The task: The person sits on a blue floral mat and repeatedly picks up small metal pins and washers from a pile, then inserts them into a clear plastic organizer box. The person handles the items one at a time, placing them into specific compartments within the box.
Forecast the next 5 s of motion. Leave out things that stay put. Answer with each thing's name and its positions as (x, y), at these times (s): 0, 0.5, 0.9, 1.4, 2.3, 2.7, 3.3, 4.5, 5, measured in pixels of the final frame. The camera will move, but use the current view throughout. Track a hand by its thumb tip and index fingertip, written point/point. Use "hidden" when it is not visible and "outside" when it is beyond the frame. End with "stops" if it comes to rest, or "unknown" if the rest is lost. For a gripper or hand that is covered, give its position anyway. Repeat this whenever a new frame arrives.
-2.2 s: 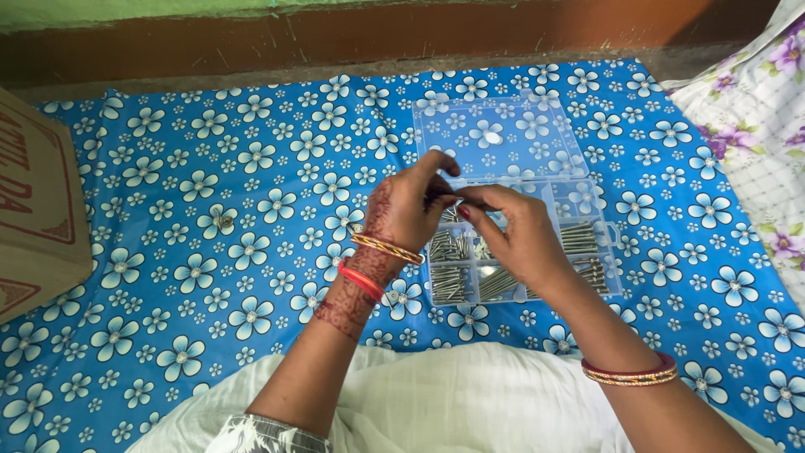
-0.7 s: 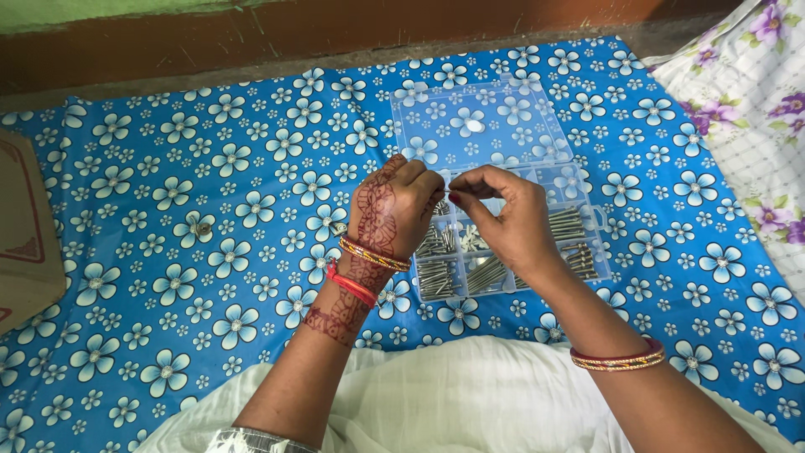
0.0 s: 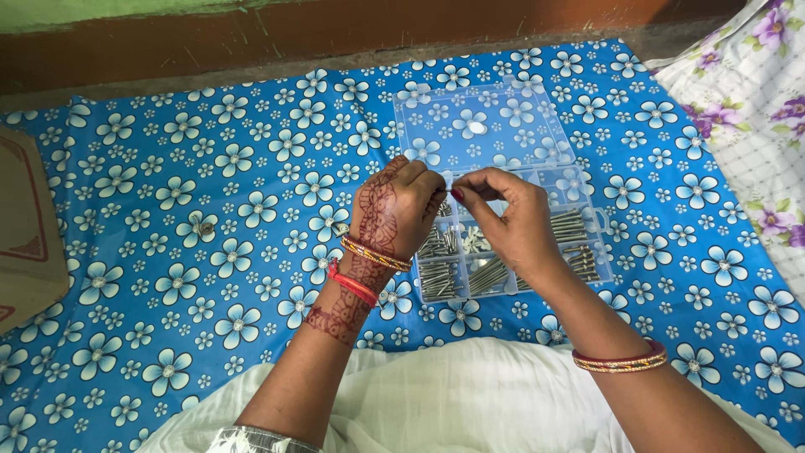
small metal screw: (448, 191) (448, 194) (453, 197) (458, 214) hidden hidden hidden hidden hidden
small metal screw: hidden hidden hidden hidden hidden hidden (398, 192) (443, 192) (443, 191)
left hand: (444, 193)/(438, 188) (444, 197)/(439, 191) (416, 195)/(418, 193) (388, 286)/(361, 223) (381, 283)/(376, 273) (382, 272)/(376, 258) (395, 196)/(398, 191) (432, 190)/(434, 187) (432, 193)/(434, 189)
right hand: (458, 193)/(455, 186) (456, 202)/(454, 192) (459, 203)/(461, 194) (460, 216)/(462, 212) (467, 205)/(457, 189) (466, 197)/(457, 189) (443, 217)/(434, 201) (454, 193)/(447, 195) (453, 197)/(448, 190)

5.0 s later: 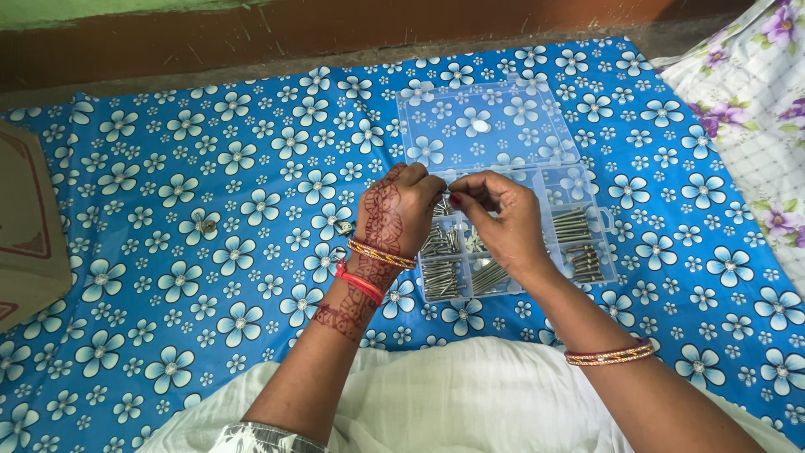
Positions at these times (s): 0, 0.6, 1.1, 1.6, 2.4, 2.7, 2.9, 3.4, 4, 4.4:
left hand: (437, 194)/(439, 189) (436, 195)/(435, 192) (438, 197)/(434, 193) (437, 196)/(434, 192) (402, 187)/(394, 184) (365, 213)/(355, 201) (366, 243)/(346, 213) (386, 239)/(394, 226) (385, 236)/(383, 222) (376, 241)/(379, 225)
right hand: (458, 197)/(453, 190) (458, 196)/(452, 195) (456, 198)/(449, 199) (456, 197)/(452, 192) (472, 214)/(454, 192) (481, 201)/(468, 186) (474, 197)/(464, 187) (468, 196)/(459, 189) stops

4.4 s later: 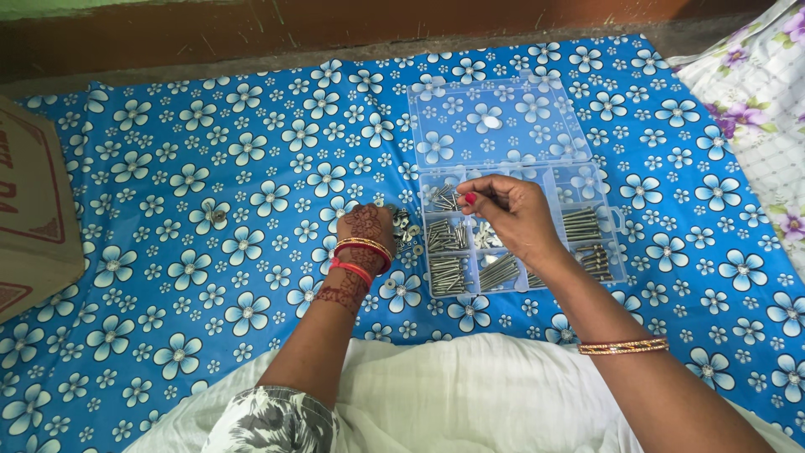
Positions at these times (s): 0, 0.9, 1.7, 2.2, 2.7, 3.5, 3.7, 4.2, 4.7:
left hand: (382, 235)/(385, 220) (451, 187)/(446, 180) (451, 187)/(448, 186) (450, 187)/(444, 182) (452, 189)/(448, 183) (451, 189)/(448, 184) (449, 188)/(446, 182) (450, 190)/(449, 183) (442, 188)/(442, 185)

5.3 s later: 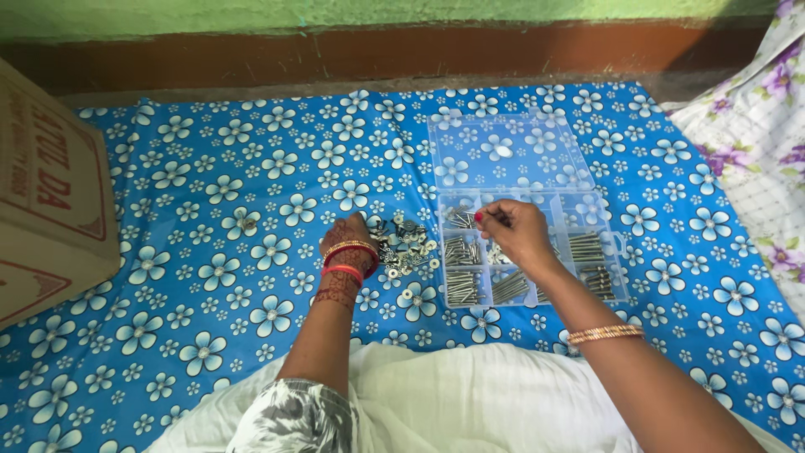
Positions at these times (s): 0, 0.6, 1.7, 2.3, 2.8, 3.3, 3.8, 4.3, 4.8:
left hand: (370, 241)/(360, 228) (370, 234)/(368, 217) (374, 235)/(374, 223) (379, 246)/(384, 236) (418, 217)/(414, 212) (465, 201)/(467, 191) (470, 210)/(473, 201) stops
right hand: (479, 217)/(477, 216) (419, 262)/(412, 245) (419, 273)/(390, 237) (466, 263)/(452, 253) (474, 245)/(464, 229) (481, 220)/(472, 208) (487, 215)/(485, 205) stops

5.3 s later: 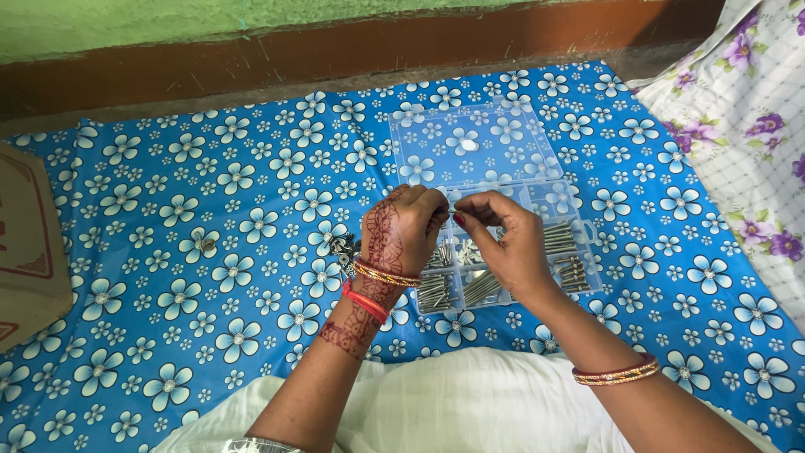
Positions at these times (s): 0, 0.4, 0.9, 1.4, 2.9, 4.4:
left hand: (443, 215)/(441, 208) (444, 214)/(440, 208) (444, 215)/(438, 208) (449, 216)/(440, 209) (417, 207)/(416, 204) (379, 247)/(380, 241)
right hand: (460, 216)/(458, 210) (459, 217)/(459, 208) (462, 217)/(457, 209) (464, 215)/(463, 206) (466, 224)/(465, 217) (463, 260)/(462, 251)

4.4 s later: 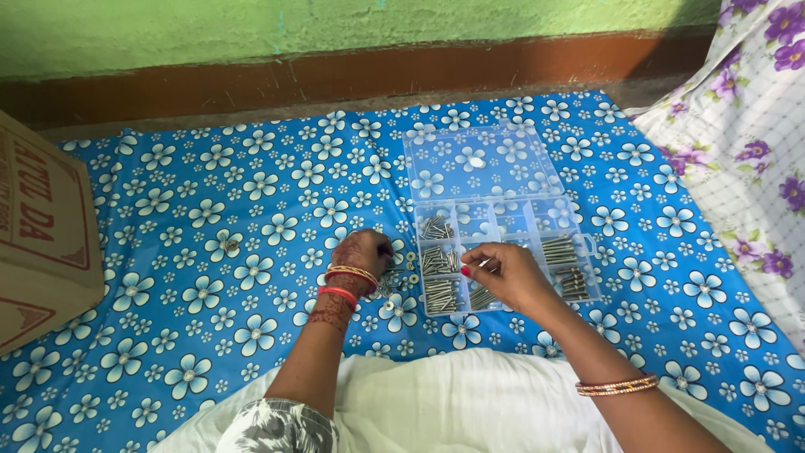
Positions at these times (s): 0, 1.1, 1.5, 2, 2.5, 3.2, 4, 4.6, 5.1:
small metal screw: hidden (446, 241) (453, 246) (457, 227) (459, 233) (463, 232) (461, 236) (460, 239) (457, 243)
left hand: (386, 256)/(388, 251) (438, 248)/(444, 209) (447, 252)/(456, 222) (449, 231)/(448, 226) (455, 234)/(451, 228) (456, 232)/(455, 227) (455, 236)/(453, 243) (452, 242)/(452, 239) (452, 250)/(446, 243)
right hand: (466, 270)/(465, 262) (458, 255)/(451, 239) (462, 253)/(459, 247) (472, 237)/(468, 231) (470, 236)/(465, 234) (470, 238)/(466, 230) (467, 243)/(468, 235) stops

